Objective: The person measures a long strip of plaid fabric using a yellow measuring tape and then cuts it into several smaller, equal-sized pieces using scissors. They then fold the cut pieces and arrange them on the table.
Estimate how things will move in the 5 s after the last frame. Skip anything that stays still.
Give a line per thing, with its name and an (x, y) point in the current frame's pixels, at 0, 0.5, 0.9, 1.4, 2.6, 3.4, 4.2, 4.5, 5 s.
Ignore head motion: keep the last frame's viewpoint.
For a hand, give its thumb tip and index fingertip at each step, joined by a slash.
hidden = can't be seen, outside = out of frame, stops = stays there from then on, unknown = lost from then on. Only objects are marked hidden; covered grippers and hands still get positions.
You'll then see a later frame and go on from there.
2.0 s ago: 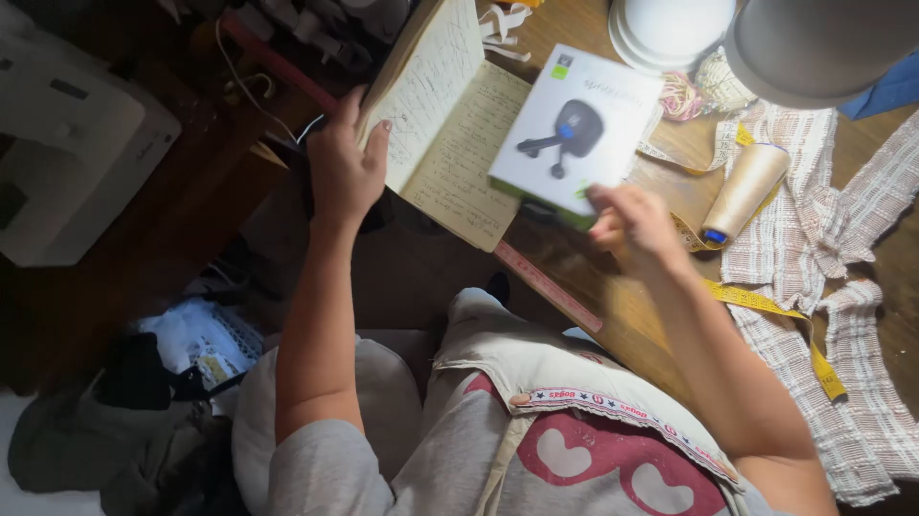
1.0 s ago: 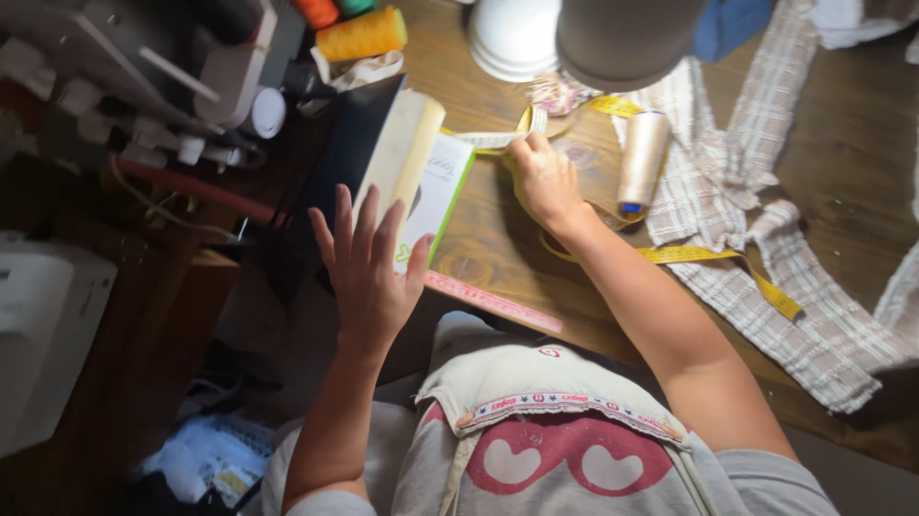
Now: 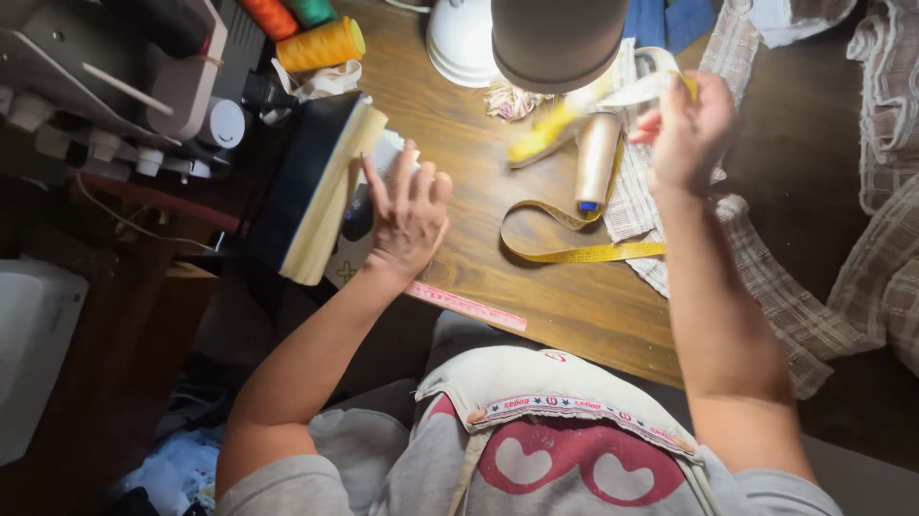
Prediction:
white and green earbuds box: (368, 208) (410, 210) (399, 205) stops
yellow measuring tape: (553, 136) (504, 173) (538, 199) (532, 207) (572, 216) (553, 208) (565, 234) (566, 236) (580, 231)
short plaid fabric strip: (768, 337) (768, 337) (735, 304) (672, 307) (668, 294) stops
left hand: (422, 199)/(436, 186) (433, 153)/(439, 145) (659, 319)/(693, 266) (600, 300)/(606, 288) (614, 296)/(628, 300) (606, 303)/(618, 301) (611, 292)/(646, 279) (606, 295)/(624, 299) (592, 271)/(607, 280)
right hand: (676, 78)/(666, 79) (574, 233)/(563, 205) (739, 334)/(753, 323) (687, 291)/(712, 263) (611, 315)/(650, 273) (679, 341)/(707, 328) (772, 339)/(766, 336) (768, 347)/(776, 337) (763, 338)/(773, 335)

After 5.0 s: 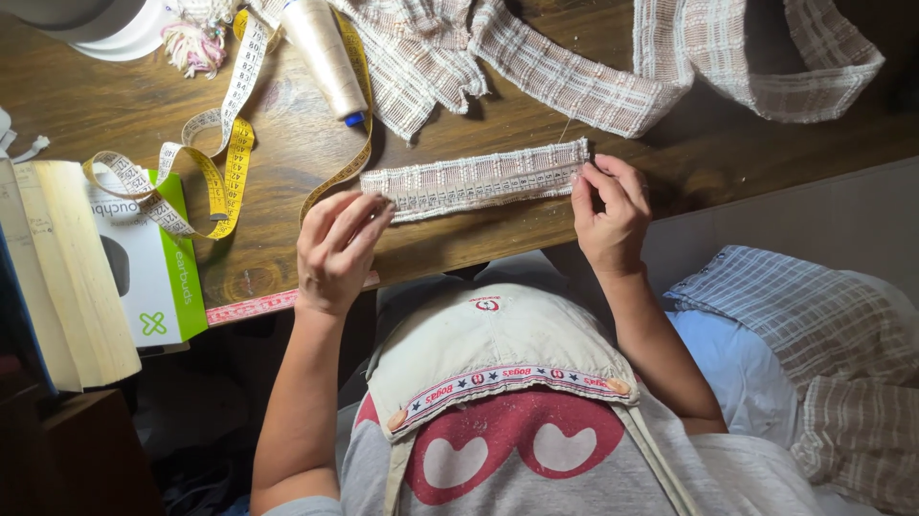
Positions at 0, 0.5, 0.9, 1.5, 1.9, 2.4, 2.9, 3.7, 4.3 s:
yellow measuring tape: (333, 181) (322, 188) (319, 192) (301, 190) (311, 190) (301, 175) (291, 168) (295, 167) (296, 183)
left hand: (376, 212)/(394, 214) (370, 210)/(382, 212) (370, 228)/(380, 221) (363, 226)/(362, 221) (347, 216)/(361, 213) (351, 227)/(350, 216) (350, 218)/(344, 215) (372, 204)/(358, 195) (375, 253)/(346, 184)
right hand: (579, 174)/(585, 166) (576, 175)/(582, 168) (574, 174)/(580, 171) (573, 175)/(569, 169) (576, 176)/(566, 170) (566, 182)/(562, 172) stops

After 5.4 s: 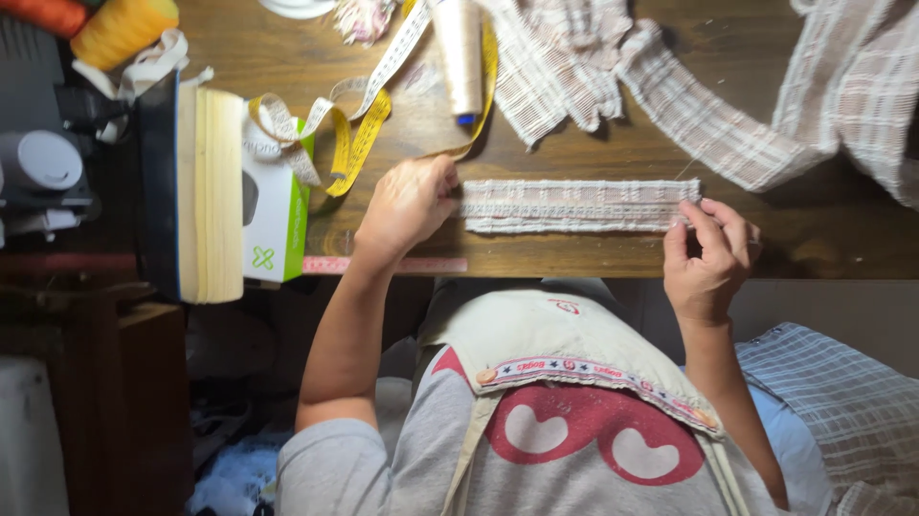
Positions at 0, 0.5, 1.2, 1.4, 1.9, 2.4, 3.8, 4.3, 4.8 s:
yellow measuring tape: (452, 151) (396, 160) (365, 206) (365, 206) (365, 206) (365, 206) (365, 206) (390, 207) (375, 180)
short plaid fabric strip: (582, 205) (588, 210) (566, 179) (546, 181) (546, 181) (473, 184) (423, 63) stops
long plaid fabric strip: (797, 146) (797, 146) (811, 141) (819, 132) (872, 183) (846, 200) (852, 172) stops
left hand: (443, 200)/(447, 184) (490, 220)/(483, 194) (451, 159)/(444, 139) (602, 186)/(605, 145) (669, 179)/(657, 168) (571, 210)/(549, 176) (607, 236)/(597, 208) (577, 233)/(585, 215) (590, 189)/(586, 158)
right hand: (683, 219)/(684, 205) (684, 221)/(697, 211) (754, 179)/(788, 148) (748, 185)/(755, 185) (837, 218)/(836, 207) (671, 219)/(672, 179) (649, 207)/(659, 168) (642, 221)/(639, 204) (698, 207)/(697, 208)

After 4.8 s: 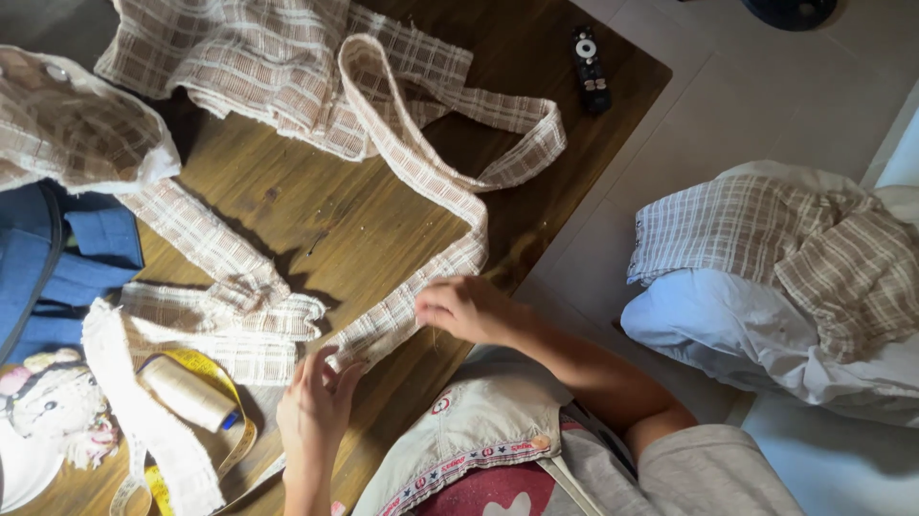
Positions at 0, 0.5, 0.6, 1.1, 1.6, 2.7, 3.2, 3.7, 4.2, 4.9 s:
yellow measuring tape: (261, 480) (274, 470) (273, 468) (284, 468) (284, 470) (289, 443) (284, 448) (288, 450) (295, 452) (298, 461)
long plaid fabric strip: (471, 222) (471, 222) (471, 222) (471, 222) (471, 222) (471, 222) (471, 222) (471, 222) (471, 222) (444, 204)
left hand: (360, 369)/(337, 355) (363, 358)/(338, 359) (359, 360)/(346, 370) (354, 397)/(315, 375) (337, 406)/(306, 388) (322, 403)/(318, 389) (332, 389)/(326, 381) (342, 373)/(333, 366) (440, 381)/(386, 342) (411, 394)/(364, 361)
right hand: (421, 316)/(423, 315) (419, 303)/(420, 296) (422, 305)/(419, 300) (428, 306)/(421, 300) (427, 305)/(423, 303) (467, 261)/(454, 265) (484, 250)/(468, 252) (489, 243)/(475, 246) (471, 258)/(462, 263) (439, 270)/(422, 248)

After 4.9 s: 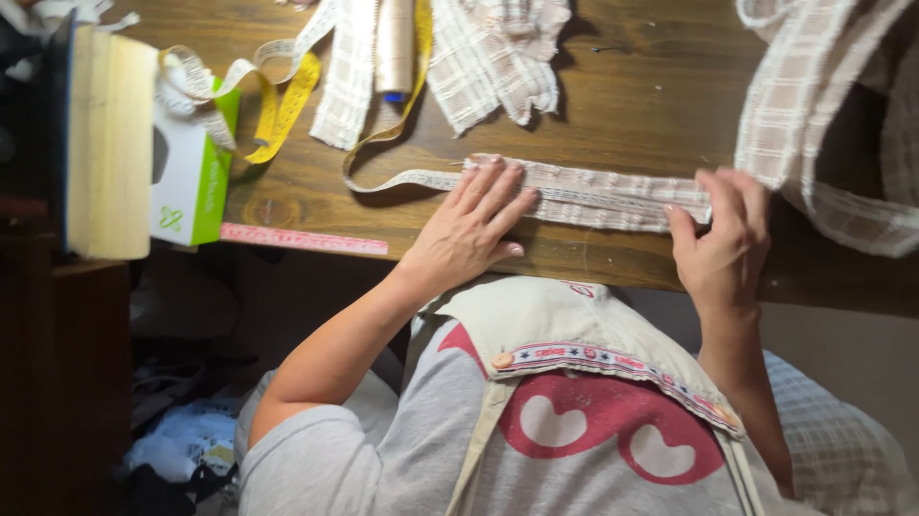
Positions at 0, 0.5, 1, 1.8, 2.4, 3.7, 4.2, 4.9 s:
yellow measuring tape: (388, 183) (349, 172) (347, 175) (354, 174) (374, 164) (321, 179) stops
long plaid fabric strip: (758, 165) (776, 213) (763, 214) stops
left hand: (524, 253)/(533, 191) (469, 250)/(476, 183) (472, 252)/(477, 184) (473, 254)/(473, 187) (485, 240)/(470, 191) outside unknown
right hand: (677, 207)/(701, 175) (739, 226)/(779, 197) (541, 221)/(560, 201) (539, 221)/(540, 221) (538, 224)/(548, 224) (286, 225)/(296, 235) (312, 227)/(320, 244) (467, 352)/(436, 273)

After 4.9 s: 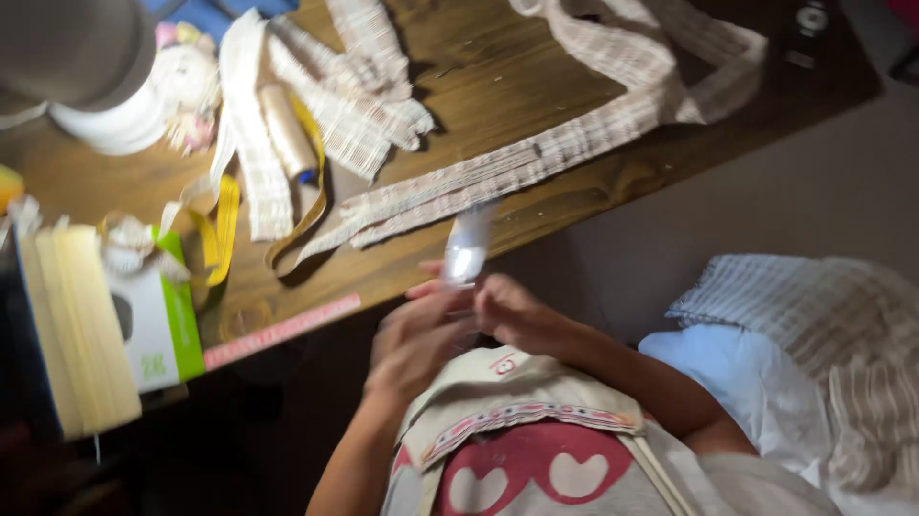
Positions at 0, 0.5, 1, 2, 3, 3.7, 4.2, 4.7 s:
yellow measuring tape: (294, 258) (294, 258) (286, 250) (289, 239) (284, 264) (300, 180) (311, 195) (301, 205)
metal scissors: (464, 265) (583, 270) (518, 281) (522, 243) (528, 78) stops
left hand: (496, 314)/(479, 303) (405, 195)/(399, 178) (472, 189)/(464, 189) (468, 185)/(468, 177) (365, 223)/(360, 214) (356, 230)/(341, 221) (354, 226)/(337, 224) (362, 239)/(363, 194)
right hand: (472, 293)/(420, 266) (563, 277)/(552, 274) (536, 322)/(527, 289) (531, 266)/(543, 242) (563, 78)/(547, 72) (542, 157)/(539, 158) (548, 159)/(543, 163) (541, 163)/(538, 157)

